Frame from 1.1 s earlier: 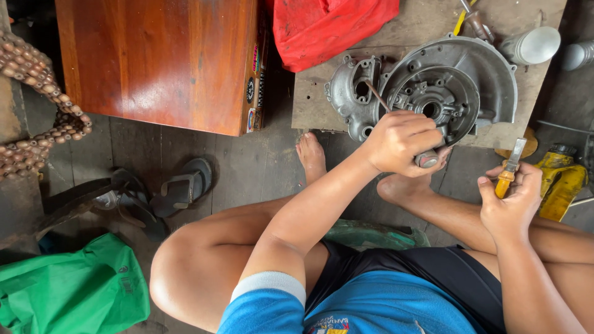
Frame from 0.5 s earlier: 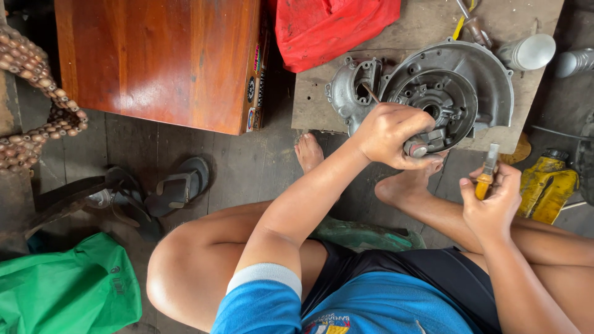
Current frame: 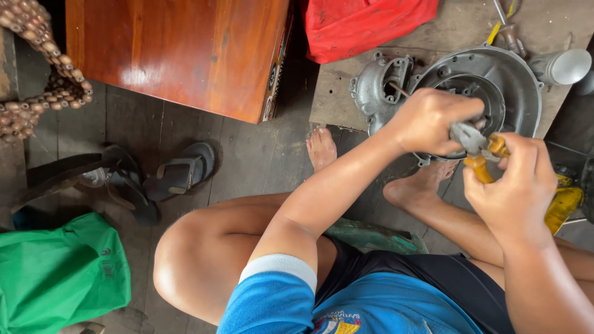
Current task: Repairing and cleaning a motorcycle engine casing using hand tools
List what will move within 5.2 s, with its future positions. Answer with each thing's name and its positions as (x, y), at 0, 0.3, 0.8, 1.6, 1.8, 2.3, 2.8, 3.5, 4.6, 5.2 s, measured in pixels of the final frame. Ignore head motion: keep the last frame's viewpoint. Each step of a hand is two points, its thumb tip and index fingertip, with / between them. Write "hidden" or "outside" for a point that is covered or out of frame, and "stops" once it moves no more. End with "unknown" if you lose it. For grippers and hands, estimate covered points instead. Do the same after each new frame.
long screwdriver with metal-capped reddish handle: (432, 106) (434, 124) (432, 117) (433, 103) (420, 106) (432, 119) (427, 107) (427, 101) (438, 121) (427, 111)
yellow-handled pliers: (483, 152) (518, 161) (503, 169) (491, 144) (489, 138) (549, 183) (498, 150) (540, 159) (586, 220) (565, 204)
left hand: (460, 130)/(466, 120) (487, 153)/(490, 136) (473, 145)/(477, 129) (477, 127)/(483, 106) (453, 127)/(460, 105) (476, 150)/(478, 133) (469, 133)/(471, 115) (474, 120)/(468, 109) (492, 150)/(488, 139) (488, 119)/(471, 118)
right hand: (486, 161)/(506, 139) (492, 151)/(527, 139) (476, 164)/(518, 154) (558, 154)/(557, 189) (495, 148)/(507, 125) (523, 171)/(550, 166) (499, 149)/(514, 131) (520, 144)/(534, 140) (562, 183)/(577, 191) (522, 180)/(553, 181)

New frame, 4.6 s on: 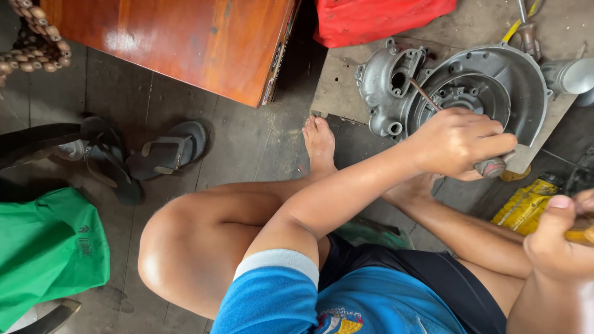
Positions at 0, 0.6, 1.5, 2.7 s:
long screwdriver with metal-capped reddish handle: (451, 124) (442, 112) (455, 98) (455, 102)
yellow-handled pliers: (581, 235) (567, 219) (534, 171) (528, 173)
left hand: (505, 159)/(500, 147) (505, 128)/(487, 125) (499, 103)/(506, 110) (509, 105)/(504, 113)
right hand: (563, 197)/(576, 206) (526, 191)/(558, 195) (503, 158)/(534, 154) (498, 162)/(528, 157)

